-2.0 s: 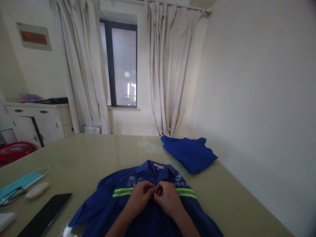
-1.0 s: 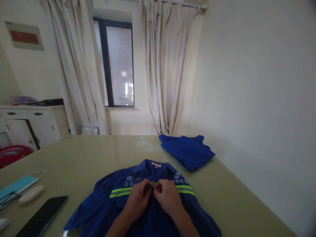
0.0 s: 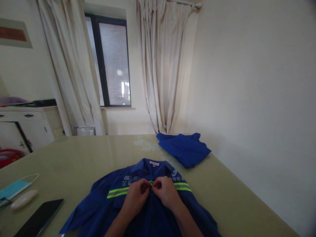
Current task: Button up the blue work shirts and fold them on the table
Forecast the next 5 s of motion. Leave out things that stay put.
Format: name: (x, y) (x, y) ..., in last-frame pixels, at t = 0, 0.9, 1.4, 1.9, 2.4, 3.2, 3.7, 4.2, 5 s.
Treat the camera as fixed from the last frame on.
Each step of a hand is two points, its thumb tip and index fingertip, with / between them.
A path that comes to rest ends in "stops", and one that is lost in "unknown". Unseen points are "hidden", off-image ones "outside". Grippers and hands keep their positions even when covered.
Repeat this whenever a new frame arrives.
blue work shirt with reflective stripes: (150, 212) (150, 211) (150, 211) (150, 213) (152, 210) (151, 201) (146, 197) (148, 199) (143, 205)
left hand: (149, 188)/(152, 188) (148, 190)/(151, 191) (151, 185)/(150, 187) (150, 189)/(153, 187) (151, 183)/(152, 189) (140, 163)/(140, 160) (155, 181)/(152, 168) (156, 175)/(155, 165) unknown
right hand: (155, 188)/(153, 188) (156, 188)/(153, 189) (155, 188)/(153, 188) (154, 185)/(153, 186) (163, 169)/(161, 171) (161, 165)/(161, 160) (167, 164)/(165, 154) unknown

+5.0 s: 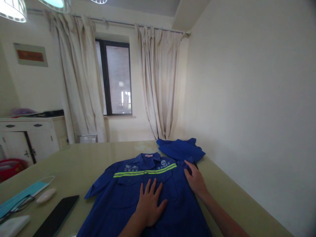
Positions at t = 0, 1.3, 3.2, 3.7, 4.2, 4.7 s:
blue work shirt with reflective stripes: (146, 201) (143, 192) (139, 200) (146, 199) (148, 199) (150, 200)
right hand: (185, 169)/(183, 162) (171, 188)/(166, 188) (168, 179)/(166, 170) (172, 178)/(170, 170) (171, 178)/(170, 171) (168, 178)/(166, 172)

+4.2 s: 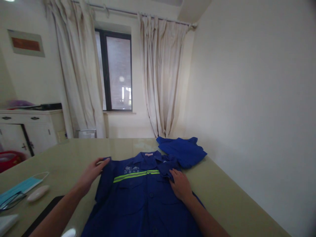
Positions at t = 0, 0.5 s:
left hand: (108, 159)/(109, 162) (127, 184)/(125, 173)

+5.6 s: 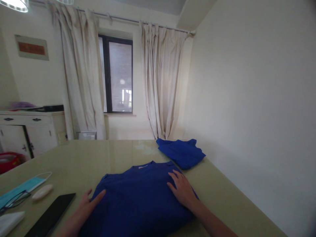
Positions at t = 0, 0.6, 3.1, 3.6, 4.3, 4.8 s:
blue work shirt with reflective stripes: (141, 199) (141, 198) (183, 199) (195, 191) (214, 179) (186, 142)
left hand: (102, 188)/(95, 188) (107, 185)/(109, 175) (176, 229)/(176, 229) unknown
right hand: (169, 183)/(169, 174) (165, 168)/(161, 165) unknown

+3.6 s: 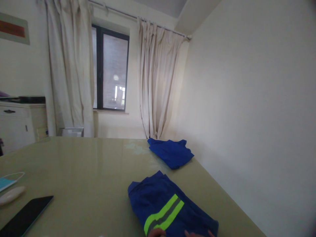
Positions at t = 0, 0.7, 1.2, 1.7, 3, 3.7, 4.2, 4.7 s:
blue work shirt with reflective stripes: (182, 190) (200, 178) (176, 142) (172, 153) stops

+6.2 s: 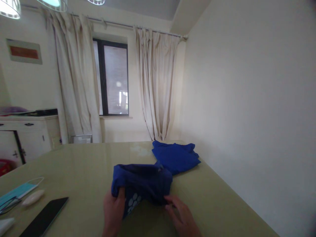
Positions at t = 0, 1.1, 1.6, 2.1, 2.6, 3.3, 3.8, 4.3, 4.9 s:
blue work shirt with reflective stripes: (141, 184) (152, 198) (141, 194) (128, 181) (152, 192) (146, 176) (146, 186) (144, 192) (134, 177)
left hand: (126, 185)/(128, 188) outside/(150, 202) (123, 182)/(134, 183) (121, 187)/(122, 183) (96, 201)/(92, 195) (120, 164)/(120, 159) (122, 193)/(126, 170) unknown
right hand: (166, 207)/(163, 197) (168, 174)/(166, 167) (167, 190)/(171, 185) (126, 201)/(137, 176) (190, 182)/(195, 170) (186, 169)/(180, 160) (182, 166)/(177, 167) (180, 208)/(171, 200) (154, 175)/(149, 169)

